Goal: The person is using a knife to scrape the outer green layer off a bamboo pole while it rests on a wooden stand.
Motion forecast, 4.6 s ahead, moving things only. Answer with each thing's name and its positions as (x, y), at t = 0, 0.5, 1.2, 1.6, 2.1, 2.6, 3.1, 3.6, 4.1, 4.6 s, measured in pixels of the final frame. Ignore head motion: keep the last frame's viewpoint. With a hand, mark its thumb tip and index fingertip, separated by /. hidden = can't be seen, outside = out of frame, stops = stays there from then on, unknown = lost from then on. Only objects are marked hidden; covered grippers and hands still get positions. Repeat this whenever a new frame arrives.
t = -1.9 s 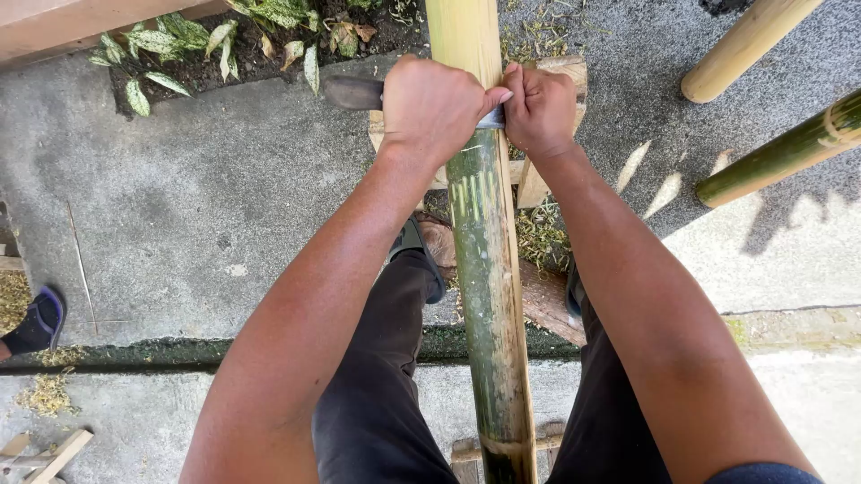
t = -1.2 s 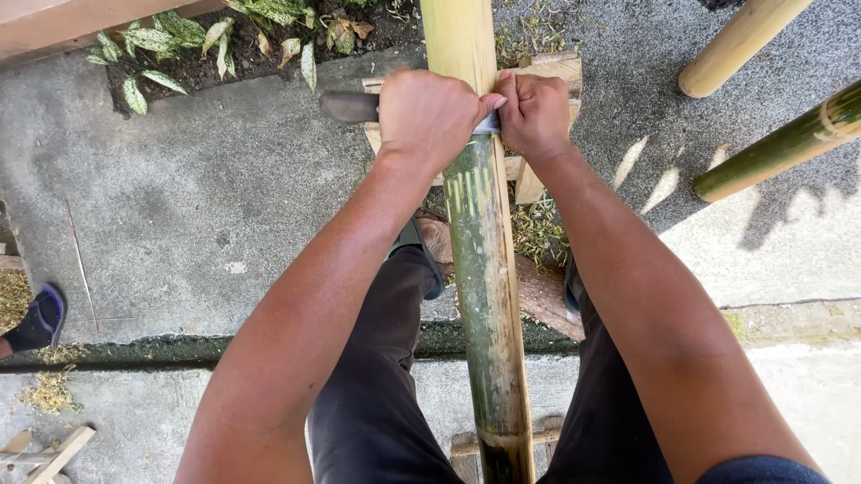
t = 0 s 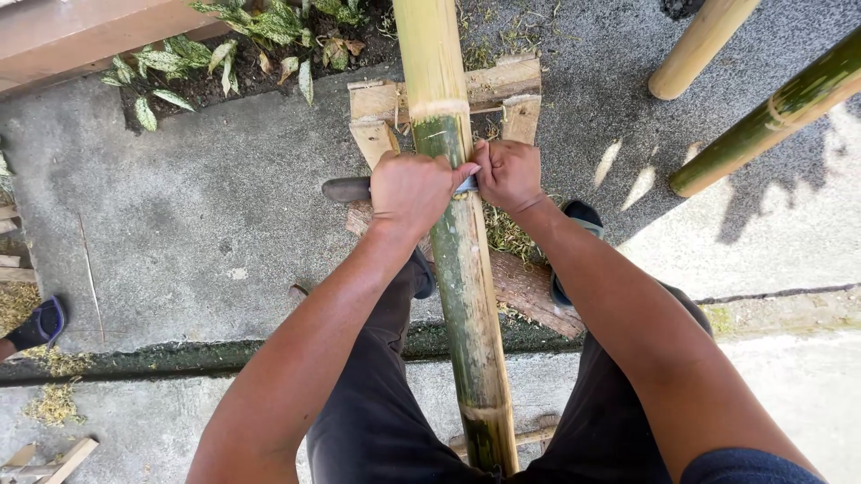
knife with dark wooden handle: (463, 184) (467, 226) (459, 171) (448, 89) (453, 87) (455, 89) (456, 93) (457, 102) (456, 109) (457, 132)
left hand: (474, 172)/(432, 188) (474, 217)/(431, 237) (468, 158)/(424, 178) (456, 72)/(410, 90) (464, 67)/(418, 85) (465, 72)/(417, 93) (465, 76)/(418, 95) (467, 83)/(421, 106) (466, 92)/(420, 112) (463, 116)/(422, 139)
right hand: (477, 141)/(489, 167) (480, 182)/(491, 206) (471, 128)/(483, 152) (469, 35)/(475, 73) (477, 34)/(474, 68) (477, 39)/(472, 71) (476, 43)/(473, 75) (474, 53)/(473, 83) (474, 62)/(474, 92) (472, 88)/(475, 114)

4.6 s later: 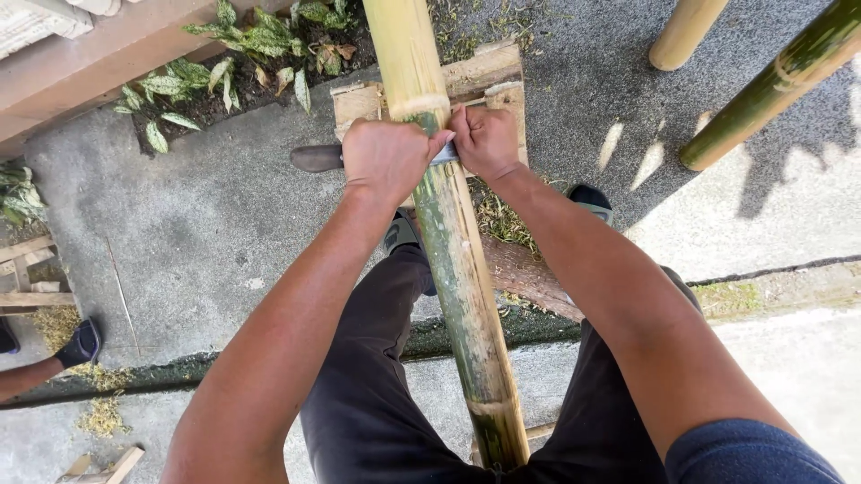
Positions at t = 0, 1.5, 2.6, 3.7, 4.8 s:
knife with dark wooden handle: (443, 155) (451, 218) (443, 107) (447, 122) (442, 110)
left hand: (447, 138)/(406, 166) (454, 208)/(416, 228) (454, 90)/(403, 105) (454, 103)/(413, 119) (448, 96)/(410, 116)
right hand: (456, 105)/(462, 132) (460, 173)/(468, 192) (459, 58)/(465, 91) (465, 73)/(468, 103) (461, 62)/(460, 90)

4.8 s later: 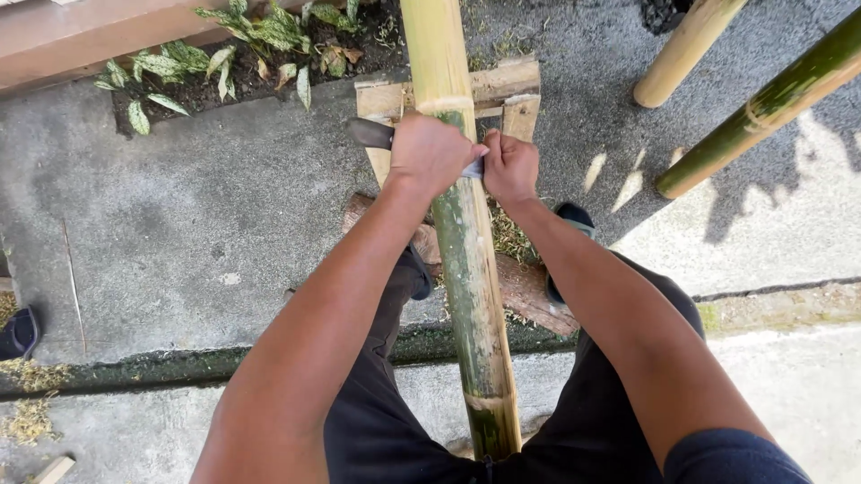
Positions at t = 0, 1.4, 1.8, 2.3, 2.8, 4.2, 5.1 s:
knife with dark wooden handle: (471, 168) (474, 193) (476, 191) (478, 191) (486, 214) (457, 88) (463, 132)
left hand: (480, 158)/(443, 171) (464, 176)/(446, 198) (475, 155)/(451, 182) (473, 161)/(451, 187) (476, 187)/(462, 208) (445, 50)/(436, 71) (459, 83)/(439, 114)
right hand: (491, 130)/(484, 151) (485, 158)/(487, 187) (489, 148)/(490, 174) (486, 150)/(487, 178) (489, 174)/(496, 198) (472, 41)/(475, 75) (479, 85)/(486, 117)

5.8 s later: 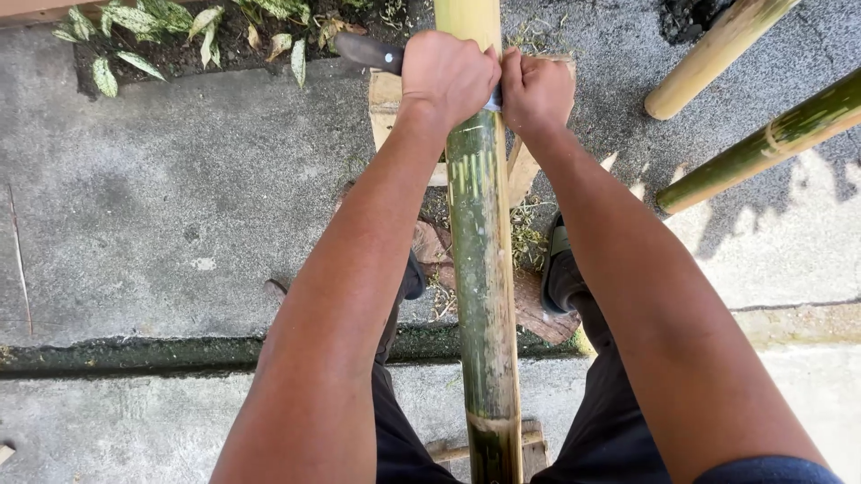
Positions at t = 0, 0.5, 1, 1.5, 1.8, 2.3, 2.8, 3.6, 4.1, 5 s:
knife with dark wooden handle: (492, 101) (495, 104) (503, 148) (499, 106) (498, 117) (495, 146) (488, 178) (483, 252) (481, 302) (504, 169)
left hand: (491, 55)/(463, 91) (488, 65)/(462, 98) (500, 117)/(476, 143) (499, 59)/(470, 90) (497, 80)/(467, 113) (492, 107)/(462, 147) (483, 145)/(454, 183) (479, 226)/(455, 251) (475, 279)/(454, 297) (508, 137)/(472, 170)
right hand: (509, 44)/(512, 85) (511, 56)/(511, 91) (519, 108)/(518, 140) (521, 57)/(516, 90) (518, 71)/(517, 104) (513, 100)/(513, 129) (505, 137)/(507, 162) (498, 217)/(502, 234) (497, 272)/(502, 288) (526, 128)/(523, 157)

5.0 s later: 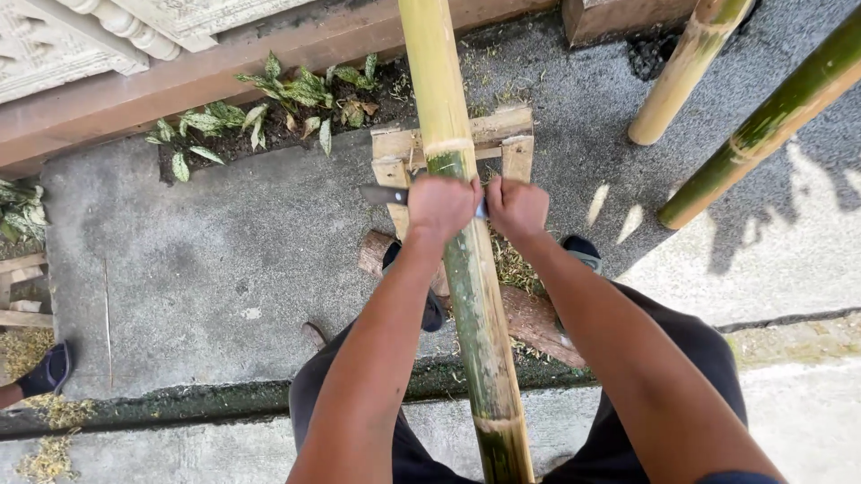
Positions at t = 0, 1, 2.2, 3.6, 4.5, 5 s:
knife with dark wooden handle: (480, 210) (463, 173) (464, 199) (477, 343) (445, 175) (460, 226)
left hand: (478, 183)/(453, 213) (459, 143)/(440, 170) (461, 168)/(441, 198) (470, 318)/(452, 337) (444, 143)/(419, 171) (456, 199)/(437, 227)
right hand: (493, 174)/(498, 199) (476, 142)/(479, 162) (476, 161)/(482, 181) (491, 310)/(499, 327) (459, 143)/(462, 165) (472, 195)/(479, 216)

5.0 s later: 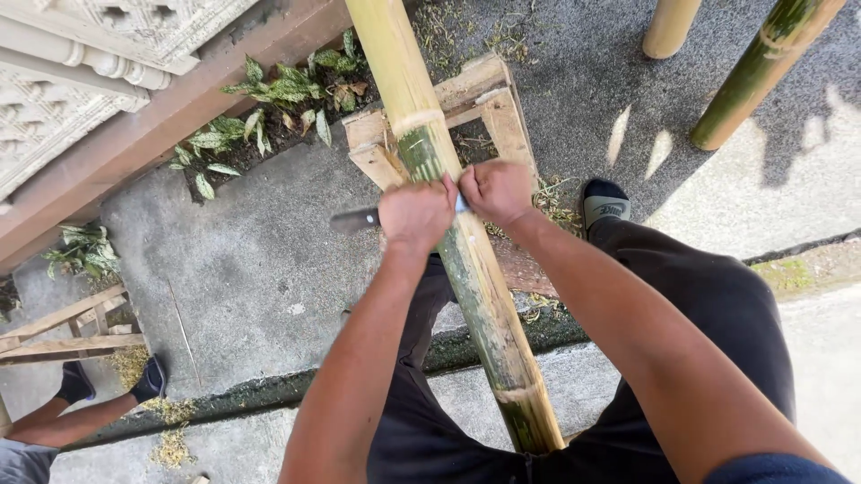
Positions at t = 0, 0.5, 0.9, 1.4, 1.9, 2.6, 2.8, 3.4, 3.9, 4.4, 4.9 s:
knife with dark wooden handle: (459, 203) (451, 126) (453, 131) (451, 131) (451, 138) (458, 167) (460, 168) (481, 221) (464, 175) (464, 156) (480, 204)
left hand: (447, 176)/(434, 210) (442, 97)/(424, 132) (444, 100)/(427, 133) (441, 101)/(425, 137) (441, 106)/(425, 141) (446, 140)/(432, 169) (446, 142)/(433, 172) (466, 195)/(453, 222) (459, 149)/(436, 179) (459, 127)/(440, 157) (473, 175)/(455, 204)
right hand: (465, 168)/(479, 188) (461, 89)/(472, 115) (462, 95)/(471, 117) (458, 94)/(467, 117) (460, 101)/(466, 124) (465, 133)/(474, 154) (465, 134)/(476, 155) (485, 189)/(499, 208) (473, 140)/(481, 165) (475, 123)/(482, 147) (490, 171)/(498, 194)

